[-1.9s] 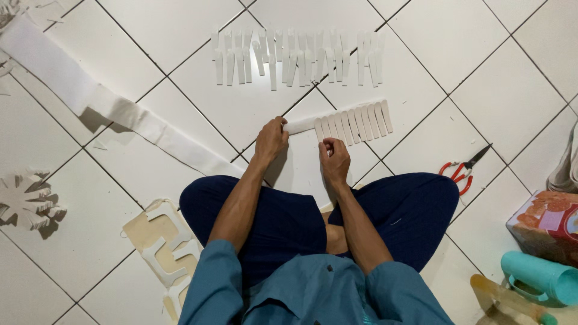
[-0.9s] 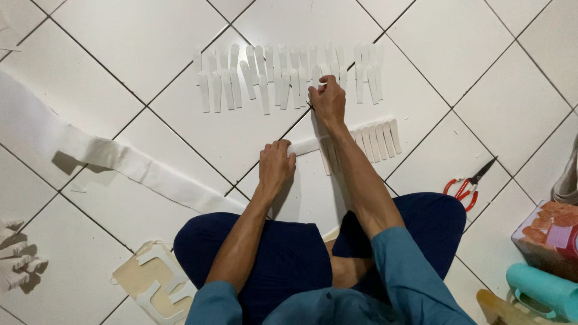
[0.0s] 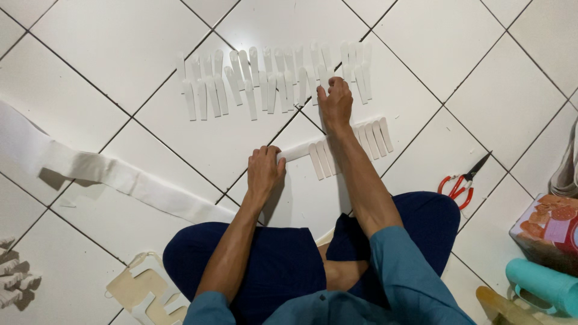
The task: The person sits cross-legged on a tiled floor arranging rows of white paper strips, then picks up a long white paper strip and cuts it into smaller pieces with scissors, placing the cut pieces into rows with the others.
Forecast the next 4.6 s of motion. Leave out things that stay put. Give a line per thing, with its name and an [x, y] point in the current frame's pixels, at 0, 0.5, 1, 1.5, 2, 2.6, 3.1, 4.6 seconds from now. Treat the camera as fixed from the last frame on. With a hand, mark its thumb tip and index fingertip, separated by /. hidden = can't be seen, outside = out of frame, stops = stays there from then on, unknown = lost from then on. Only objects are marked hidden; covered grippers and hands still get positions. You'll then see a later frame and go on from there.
paper band with comb-like row of strips: [354, 144] [335, 145] [339, 128] [335, 131] [335, 135] [338, 136] [353, 142] [334, 133]
small white paper strip: [348, 78] [344, 96] [336, 149] [313, 161] [309, 162] [311, 162] [320, 164] [320, 164]
small white paper strip: [312, 87] [312, 87] [312, 87] [312, 87] [312, 87] [312, 87] [328, 78] [307, 160]
left hand: [283, 160]/[277, 151] [281, 153]/[276, 145] [284, 155]/[289, 139] [283, 157]/[285, 138] [283, 162]/[284, 145] [291, 160]/[293, 143] [301, 166]/[304, 149] [280, 149]/[278, 136]
right hand: [319, 87]/[329, 80] [345, 99]/[345, 100] [329, 147]/[330, 143] [304, 152]/[304, 147] [301, 154]/[303, 151] [305, 151]/[309, 154] [305, 89]/[314, 78] [308, 156]/[309, 152]

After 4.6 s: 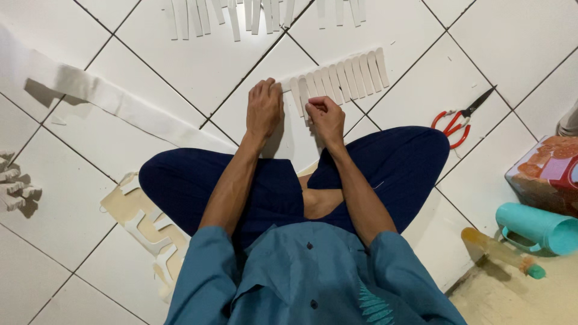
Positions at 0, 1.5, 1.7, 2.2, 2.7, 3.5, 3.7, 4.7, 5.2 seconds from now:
paper band with comb-like row of strips: [336, 81] [341, 81] [359, 80] [366, 100] [354, 86] [338, 84] [339, 87] [340, 91] [345, 94]
small white paper strip: [289, 12] [289, 12] [289, 12] [298, 4] [361, 98] [300, 106] [298, 108] [293, 109] [293, 107]
left hand: [278, 98]/[277, 84] [289, 109]/[290, 89] [297, 109]/[299, 91] [313, 113]/[311, 98] [306, 96]/[298, 82] [277, 97]/[274, 82] [277, 108]/[277, 93] [280, 108]/[281, 100] [288, 116]/[292, 100]
right hand: [307, 105]/[309, 102] [313, 85]/[316, 90] [317, 56]/[321, 58] [311, 27]/[321, 18] [364, 110]/[366, 107] [307, 108]/[310, 106] [298, 110]/[301, 106] [297, 112]/[300, 109] [297, 112]/[304, 118]

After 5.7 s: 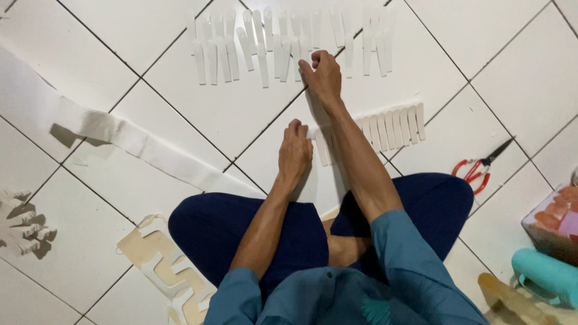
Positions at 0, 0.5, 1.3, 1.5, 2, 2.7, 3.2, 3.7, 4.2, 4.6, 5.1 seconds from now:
paper band with comb-like row of strips: [370, 131] [376, 133] [372, 124] [370, 125] [366, 121] [367, 118] [363, 124] [366, 129] [368, 127] [365, 114] [446, 66]
small white paper strip: [305, 56] [306, 57] [327, 136] [318, 139] [309, 136] [311, 134] [308, 139] [310, 151] [310, 151] hidden hidden
left hand: [309, 141]/[305, 124] [319, 139]/[316, 129] [305, 127]/[302, 118] [299, 124]/[298, 116] [294, 122]/[294, 117] [304, 124]/[297, 119] [304, 123]/[298, 111] [275, 110]/[270, 100] [302, 129]/[290, 109] [308, 118]/[304, 113] [384, 88]/[361, 54]
right hand: [298, 59]/[311, 55] [307, 62]/[316, 53] [328, 141]/[332, 133] [315, 142]/[317, 137] [308, 136]/[309, 134] [312, 135]/[316, 138] [310, 140]/[318, 143] [323, 93]/[346, 56] [318, 87]/[324, 63] [328, 145]/[329, 143] [328, 123]/[323, 120]

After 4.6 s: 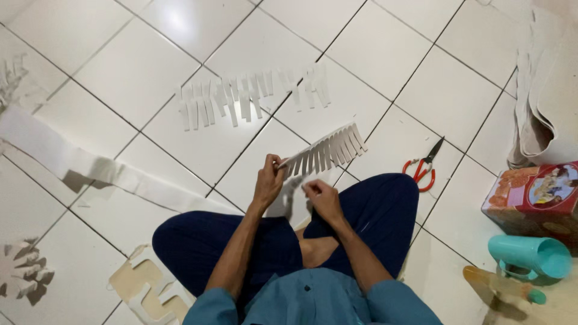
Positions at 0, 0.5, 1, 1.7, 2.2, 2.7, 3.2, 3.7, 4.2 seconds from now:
paper band with comb-like row of strips: [325, 152] [378, 107] [379, 116] stops
long white paper strip: [110, 172] [110, 172] [110, 172] [115, 189] [154, 175] [177, 178] [165, 152] [185, 153] [150, 174]
red-handled scissors: [426, 162] [426, 162] [426, 162] [426, 162] [426, 162] [426, 162] [426, 162] [420, 164] [314, 195]
left hand: [282, 164]/[278, 161] [337, 130]/[314, 109] [265, 194]/[269, 190] [215, 187]/[213, 176] [234, 173]/[203, 176] [253, 180]/[247, 185] [235, 197]/[235, 192] [236, 206]/[232, 201] [236, 201]/[214, 191]
right hand: [304, 185]/[305, 184] [301, 167]/[297, 166] [262, 206]/[258, 207] [275, 206]/[275, 196] [262, 193]/[267, 167] [273, 183]/[271, 180] [320, 208]/[310, 204] [398, 174]/[420, 168] [338, 190]/[310, 191]

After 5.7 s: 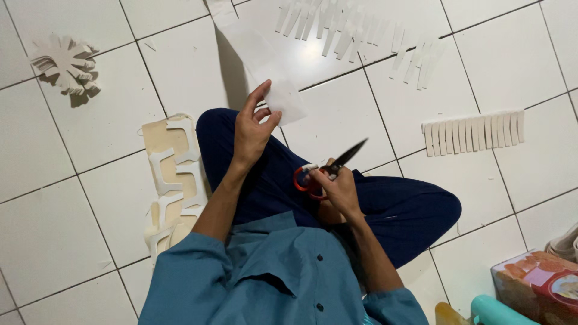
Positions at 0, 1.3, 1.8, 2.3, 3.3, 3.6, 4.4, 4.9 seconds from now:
long white paper strip: [253, 54] [264, 67] [262, 70] [262, 70] [272, 86] [281, 91] [282, 97] [285, 98]
red-handled scissors: [330, 171] [307, 160] [305, 163] [307, 163] [310, 174] [313, 169] [311, 171] [313, 177]
left hand: [280, 114]/[270, 83] [285, 124]/[275, 84] [283, 127]/[273, 87] [283, 127]/[275, 89] [286, 133]/[281, 105] [296, 147]/[289, 117] [294, 148]/[285, 121] [287, 133]/[280, 105]
right hand: [313, 171]/[318, 174] [298, 166]/[302, 169] [299, 168]/[300, 170] [298, 165]/[302, 171] [308, 176]/[303, 174] [304, 169]/[304, 176] [303, 174]/[304, 178] [307, 179]/[307, 177]

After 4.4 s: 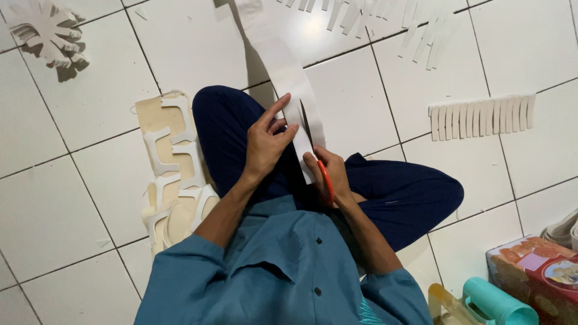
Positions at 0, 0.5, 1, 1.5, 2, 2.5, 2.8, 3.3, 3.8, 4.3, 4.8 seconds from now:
long white paper strip: [284, 70] [289, 72] [292, 79] [294, 76] [299, 63] [306, 70] [310, 66] [301, 65] [304, 62] [306, 63] [300, 36]
red-handled scissors: [314, 152] [316, 157] [316, 154] [314, 152] [323, 150] [325, 148] [327, 140] [324, 142] [323, 136] [324, 132] [325, 120]
left hand: [296, 127]/[288, 98] [289, 110]/[283, 79] [297, 126]/[290, 94] [295, 124]/[288, 94] [299, 101]/[290, 63] [303, 109]/[297, 69] [308, 107]/[297, 65] [293, 83]/[281, 38] [302, 103]/[292, 58] [299, 100]/[287, 52] [294, 59]/outside
right hand: [305, 154]/[307, 159] [309, 159]/[309, 157] [305, 153]/[310, 165] [305, 151]/[307, 155] [311, 151]/[317, 157] [312, 151]/[318, 160] [313, 142]/[321, 151] [309, 143]/[317, 150] [306, 138]/[313, 143] [307, 134]/[316, 139] [308, 123]/[314, 123]

